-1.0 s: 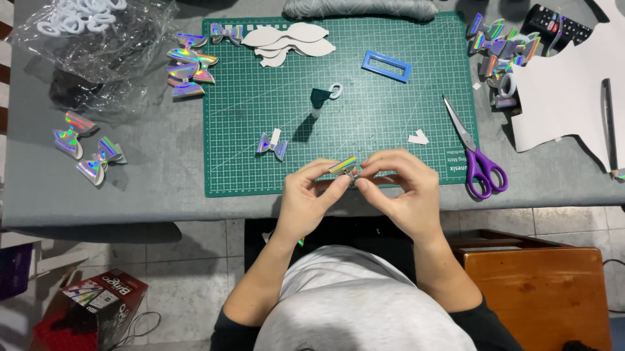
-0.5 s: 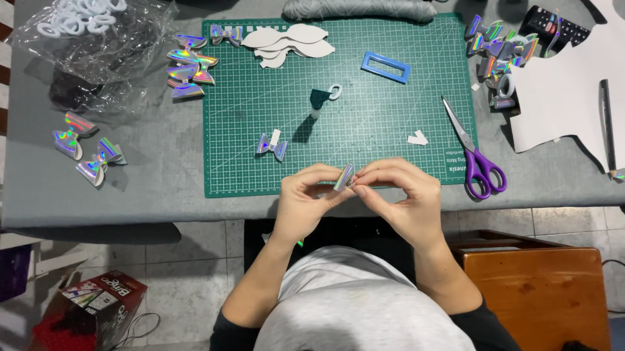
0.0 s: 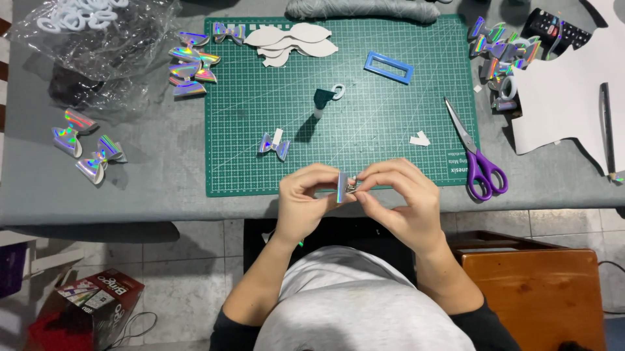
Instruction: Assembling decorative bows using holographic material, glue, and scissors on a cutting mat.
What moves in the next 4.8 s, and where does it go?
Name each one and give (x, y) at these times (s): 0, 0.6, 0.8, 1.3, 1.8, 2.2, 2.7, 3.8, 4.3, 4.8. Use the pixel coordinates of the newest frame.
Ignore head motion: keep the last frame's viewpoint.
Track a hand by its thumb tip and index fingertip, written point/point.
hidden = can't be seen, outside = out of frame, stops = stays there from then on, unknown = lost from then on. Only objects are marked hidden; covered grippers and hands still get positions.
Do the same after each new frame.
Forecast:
holographic bow with metal clip: (347, 187) (326, 211) (323, 214) (322, 214) (337, 221) (343, 222) (349, 225) (352, 226) stops
teal glue tube: (321, 100) (321, 100) (325, 99) (340, 86) (392, 167) (381, 183) (379, 181) (383, 183) (384, 185) (389, 181)
left hand: (352, 198)/(348, 182) (327, 205)/(327, 206) (325, 210)/(324, 210) (324, 209)/(324, 212) (338, 212)/(337, 219) (341, 216)/(345, 219) (345, 220)/(348, 224) (347, 223)/(352, 224) stops
right hand: (358, 193)/(363, 185) (349, 123)/(354, 100) (324, 109)/(327, 85) (333, 99)/(335, 87) (406, 167)/(395, 159) (394, 181)/(385, 178) (390, 178)/(382, 179) (393, 180)/(387, 182) (391, 182)/(387, 181) (398, 181)/(393, 177)

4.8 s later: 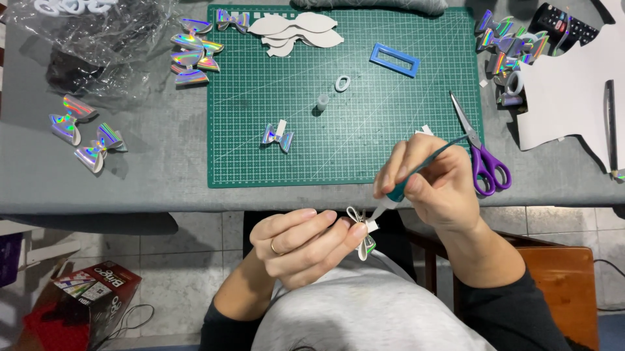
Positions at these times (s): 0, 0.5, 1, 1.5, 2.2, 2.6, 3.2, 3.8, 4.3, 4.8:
holographic bow with metal clip: (362, 232) (362, 234) (362, 234) (360, 234) (281, 197) (288, 205) (303, 210) (326, 203) (327, 189) (333, 185)
teal glue tube: (402, 186) (405, 193) (404, 193) (400, 185) (343, 80) (326, 87) (325, 95) stops
left hand: (358, 228)/(363, 230) (358, 228)/(364, 233) (359, 228)/(363, 233) (357, 227)/(363, 234) (302, 196)/(285, 190) (311, 208)/(293, 199) (326, 211)/(308, 202) (342, 213)/(328, 197) (334, 199)/(331, 187) (332, 193)/(334, 183)
right hand: (410, 185)/(404, 180) (413, 189)/(405, 185) (413, 189)/(406, 183) (406, 179)/(402, 174) (339, 87)/(339, 79) (327, 95)/(324, 82) (348, 181)/(332, 166) (345, 203)/(339, 205) (347, 191)/(343, 196) (351, 192)/(346, 192)

